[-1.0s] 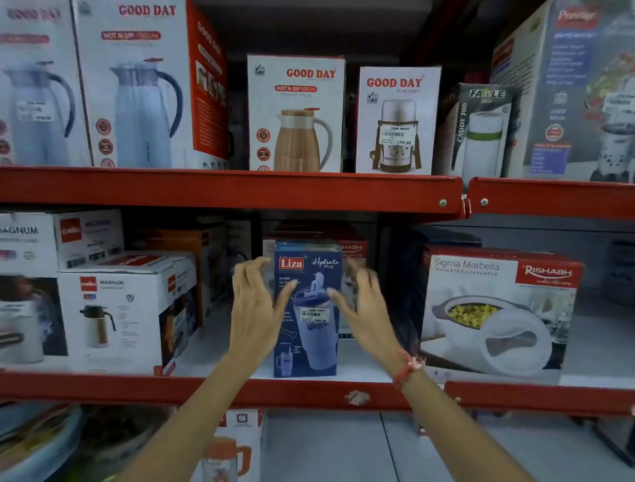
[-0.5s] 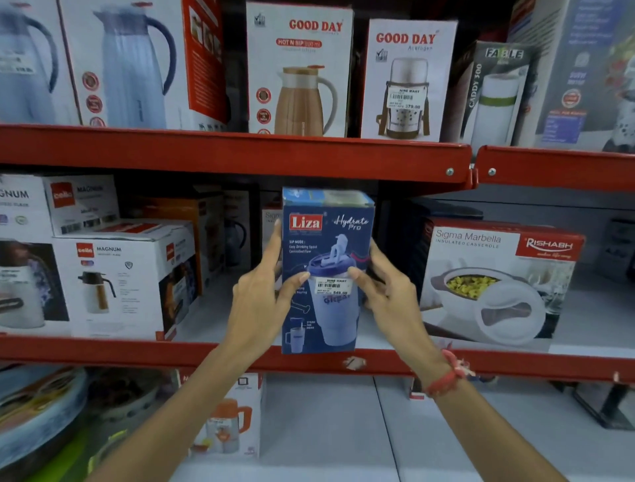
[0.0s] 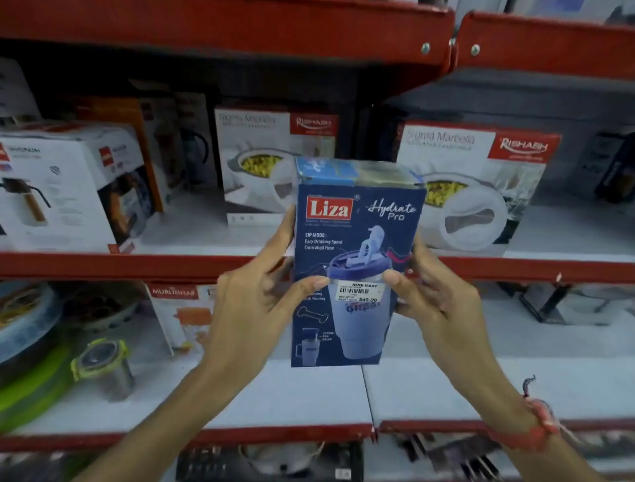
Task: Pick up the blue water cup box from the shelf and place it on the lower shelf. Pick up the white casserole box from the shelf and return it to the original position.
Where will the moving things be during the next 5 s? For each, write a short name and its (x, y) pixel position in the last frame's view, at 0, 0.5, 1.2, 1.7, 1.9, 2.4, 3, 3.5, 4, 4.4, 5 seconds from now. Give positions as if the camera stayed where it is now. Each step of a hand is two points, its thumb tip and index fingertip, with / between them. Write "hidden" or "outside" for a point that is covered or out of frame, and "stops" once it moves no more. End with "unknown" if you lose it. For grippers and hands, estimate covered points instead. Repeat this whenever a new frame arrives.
blue Liza water cup box: (350, 264) (359, 339) (355, 347) stops
white Rishabh casserole box: (474, 189) (474, 189) (474, 189) (474, 189) (474, 189) (421, 175) (386, 184) (293, 180) (275, 187) stops
left hand: (324, 281)/(294, 204) (339, 371)/(321, 342) (336, 354)/(312, 328) (379, 207)/(354, 180) (414, 209)/(375, 180) (367, 209)/(349, 179) (301, 245)/(291, 193) (246, 203)/(226, 166) (229, 219)/(222, 189) (225, 213)/(189, 177) (337, 379)/(304, 334)
right hand: (391, 274)/(399, 223) (385, 372)/(390, 344) (398, 353)/(389, 336) (490, 211)/(516, 190) (491, 202)/(526, 191) (458, 192)/(462, 175) (454, 215)/(446, 186) (346, 198)/(353, 178) (320, 205)/(334, 184) (321, 211)/(345, 186) (355, 372)/(390, 328)

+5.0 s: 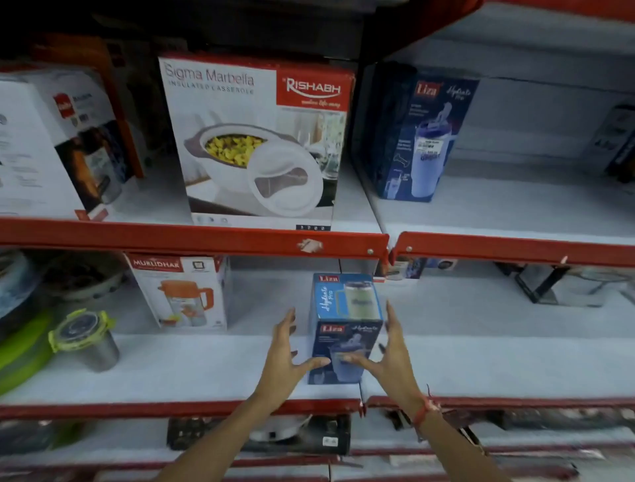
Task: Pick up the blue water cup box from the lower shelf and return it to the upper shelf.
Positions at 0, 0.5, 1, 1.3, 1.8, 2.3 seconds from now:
blue Liza water cup box: (343, 329) (336, 335) (377, 232) (419, 179) (485, 150) (462, 159)
left hand: (326, 357)/(294, 309) (318, 360)/(299, 316) (331, 253)/(307, 171) (361, 198)/(338, 110) (461, 150)/(431, 93) (453, 155)/(432, 120)
right hand: (346, 350)/(383, 305) (355, 357)/(367, 314) (406, 256)/(412, 195) (460, 213)/(464, 136) (509, 164)/(520, 113) (477, 167)/(481, 147)

